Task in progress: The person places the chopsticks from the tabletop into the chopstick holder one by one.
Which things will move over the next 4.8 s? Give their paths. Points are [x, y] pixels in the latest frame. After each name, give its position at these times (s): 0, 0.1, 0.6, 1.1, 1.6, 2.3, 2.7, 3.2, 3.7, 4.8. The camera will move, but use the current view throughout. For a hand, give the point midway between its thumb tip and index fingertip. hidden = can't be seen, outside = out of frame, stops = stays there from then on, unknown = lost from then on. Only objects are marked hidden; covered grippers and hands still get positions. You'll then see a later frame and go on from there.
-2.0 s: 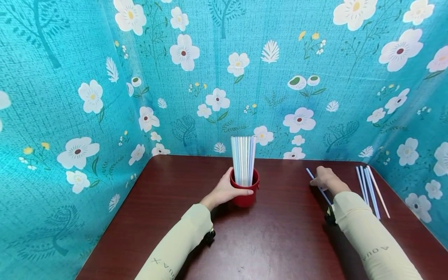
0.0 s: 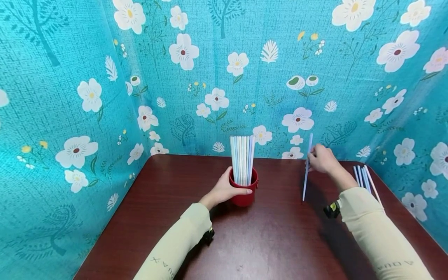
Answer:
blue-violet chopstick: [307, 167] [306, 163] [298, 149] [287, 138] [273, 141] [265, 148] [261, 152] [258, 155] [254, 160] [249, 164]
right hand: [313, 154] [313, 149] [308, 134] [296, 126] [281, 130] [273, 137] [268, 141] [263, 146] [258, 153] [255, 157]

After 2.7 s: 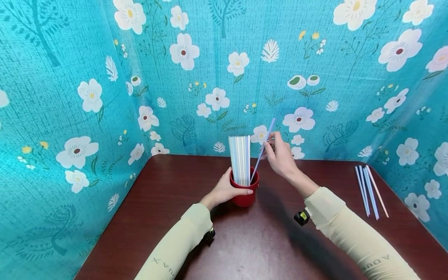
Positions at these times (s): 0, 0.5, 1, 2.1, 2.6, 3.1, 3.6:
blue-violet chopstick: [262, 152] [259, 155] [255, 160] [250, 164] hidden hidden hidden
right hand: [269, 141] [264, 146] [259, 153] [256, 157] [285, 150] [323, 155] [350, 169]

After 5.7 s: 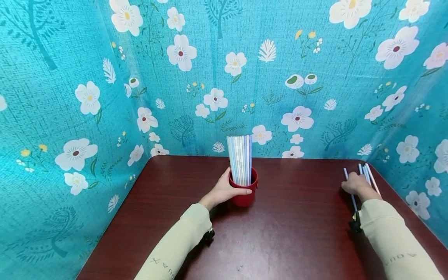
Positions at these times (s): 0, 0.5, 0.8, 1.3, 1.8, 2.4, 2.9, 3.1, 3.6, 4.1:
blue-violet chopstick: hidden hidden hidden [330, 187] [325, 190] [323, 186] [313, 172] [306, 164] [292, 147] [280, 136]

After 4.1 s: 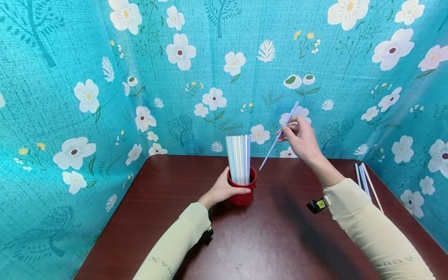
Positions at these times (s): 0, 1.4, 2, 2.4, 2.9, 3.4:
blue-violet chopstick: [279, 135] [256, 152] [252, 161] [250, 164] [250, 164] hidden
right hand: [288, 126] [260, 143] [255, 151] [253, 155] [255, 155] [280, 150]

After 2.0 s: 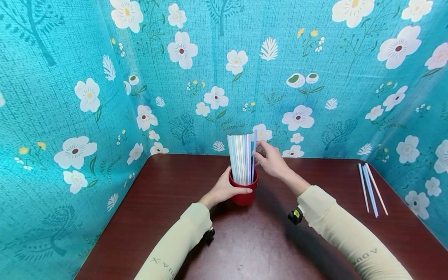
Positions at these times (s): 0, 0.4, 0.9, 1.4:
right hand: [257, 151] [255, 155] [257, 155] [282, 150]

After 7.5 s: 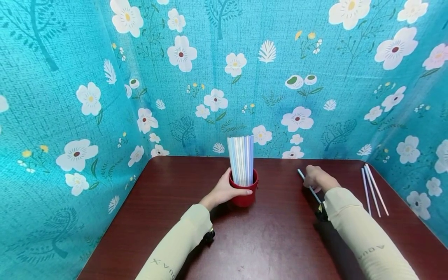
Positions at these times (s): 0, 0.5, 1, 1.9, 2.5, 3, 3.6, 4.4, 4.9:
pale blue chopstick: [311, 188] [308, 183] [297, 166] [276, 138] [260, 152] [257, 157] [255, 164] stops
right hand: [312, 185] [307, 168] [298, 149] [284, 129] [263, 141] [260, 147] [258, 156] [260, 157] [290, 152]

